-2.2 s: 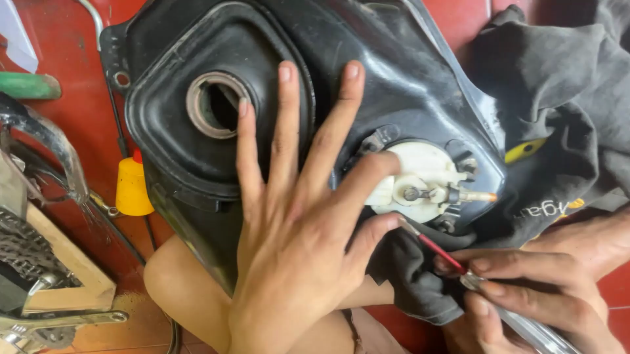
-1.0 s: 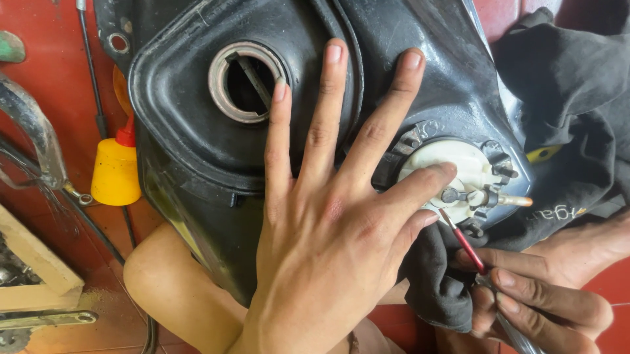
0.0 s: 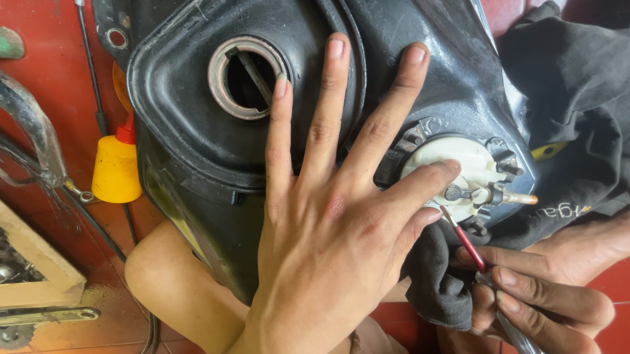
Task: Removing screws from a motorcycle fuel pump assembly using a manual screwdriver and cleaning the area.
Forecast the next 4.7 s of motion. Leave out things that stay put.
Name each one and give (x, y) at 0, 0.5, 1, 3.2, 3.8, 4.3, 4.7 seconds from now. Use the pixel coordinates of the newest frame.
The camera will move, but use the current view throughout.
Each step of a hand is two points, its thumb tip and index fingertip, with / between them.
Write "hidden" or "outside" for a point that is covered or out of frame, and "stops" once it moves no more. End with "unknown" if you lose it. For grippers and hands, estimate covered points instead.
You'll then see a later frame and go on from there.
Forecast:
screwdriver with clear handle and red shaft: (497, 309) (493, 305) (494, 308) (487, 311) (531, 312) outside outside
left hand: (426, 206)/(443, 180) (422, 208)/(438, 187) (426, 210)/(440, 183) (427, 209)/(440, 183) (422, 223)/(447, 187) (435, 220)/(451, 187) (436, 215)/(448, 190)
right hand: (494, 300)/(480, 317) (497, 306)/(476, 316) (504, 308)/(479, 324) (497, 316)/(458, 282) (466, 334)/(438, 310) outside/(586, 214) outside/(571, 239)

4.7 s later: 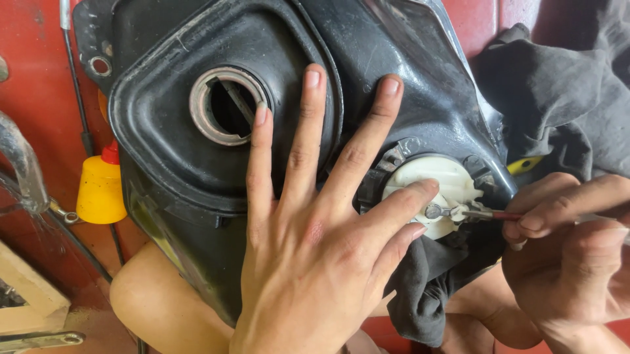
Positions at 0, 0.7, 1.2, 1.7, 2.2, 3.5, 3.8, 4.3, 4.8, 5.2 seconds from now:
screwdriver with clear handle and red shaft: (596, 222) (591, 210) (592, 211) (590, 208) (590, 207) (582, 212) (584, 214) (586, 212) (579, 224) (583, 217)
right hand: (599, 214)/(544, 241) (601, 210)/(571, 215) (602, 216)/(546, 232) (603, 215)/(538, 230) (600, 212)/(536, 226) (591, 213)/(534, 228) (595, 219)/(546, 233) (594, 216)/(551, 226) (595, 222)/(595, 215) (595, 221)/(558, 228)

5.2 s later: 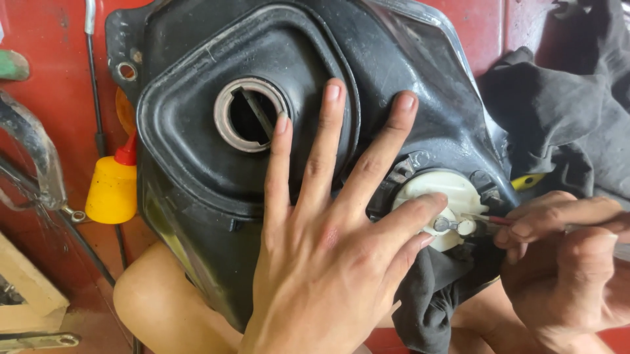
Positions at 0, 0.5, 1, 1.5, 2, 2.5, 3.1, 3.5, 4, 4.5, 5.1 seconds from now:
screwdriver with clear handle and red shaft: (585, 231) (587, 243) (581, 245) (585, 242) (574, 252) (577, 257) (575, 258) (576, 257) (576, 259) (571, 257) (627, 314)
left hand: (418, 236)/(434, 211) (417, 233)/(434, 210) (418, 229)/(433, 211) (418, 227)/(432, 211) (423, 224)/(435, 207) (422, 228)/(435, 206) (420, 229)/(434, 206) (418, 225)/(430, 210) (420, 224)/(432, 209) (420, 224)/(432, 209) (435, 256)/(456, 226)
right hand: (596, 235)/(560, 242) (593, 251)/(552, 257) (591, 254)/(542, 266) (598, 248)/(535, 250) (585, 252)/(526, 255) (592, 263)/(525, 270) (596, 270)/(523, 278) (574, 240)/(520, 266) (587, 263)/(514, 265) (587, 272)/(503, 259) (585, 283)/(613, 291)

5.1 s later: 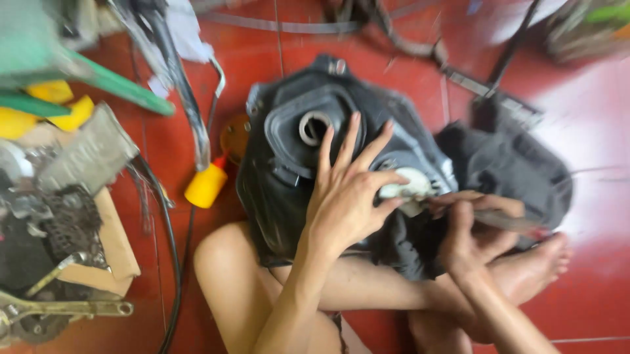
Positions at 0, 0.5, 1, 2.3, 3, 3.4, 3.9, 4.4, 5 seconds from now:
screwdriver with clear handle and red shaft: (484, 215) (472, 217) (468, 211) (465, 195) (468, 177) (462, 176) (460, 182) (462, 179) (459, 175)
left hand: (398, 203)/(406, 185) (410, 202)/(404, 192) (395, 188)/(390, 188) (380, 170)/(382, 170) (386, 179)/(376, 168) (385, 197)/(376, 162) (384, 196)/(372, 173) stops
right hand: (463, 201)/(479, 208) (459, 208)/(464, 209) (453, 199)/(463, 204) (449, 190)/(456, 192) (460, 176)/(477, 166) (451, 173)/(462, 173) (453, 175)/(463, 177) (455, 174)/(467, 175) (451, 170)/(462, 177)

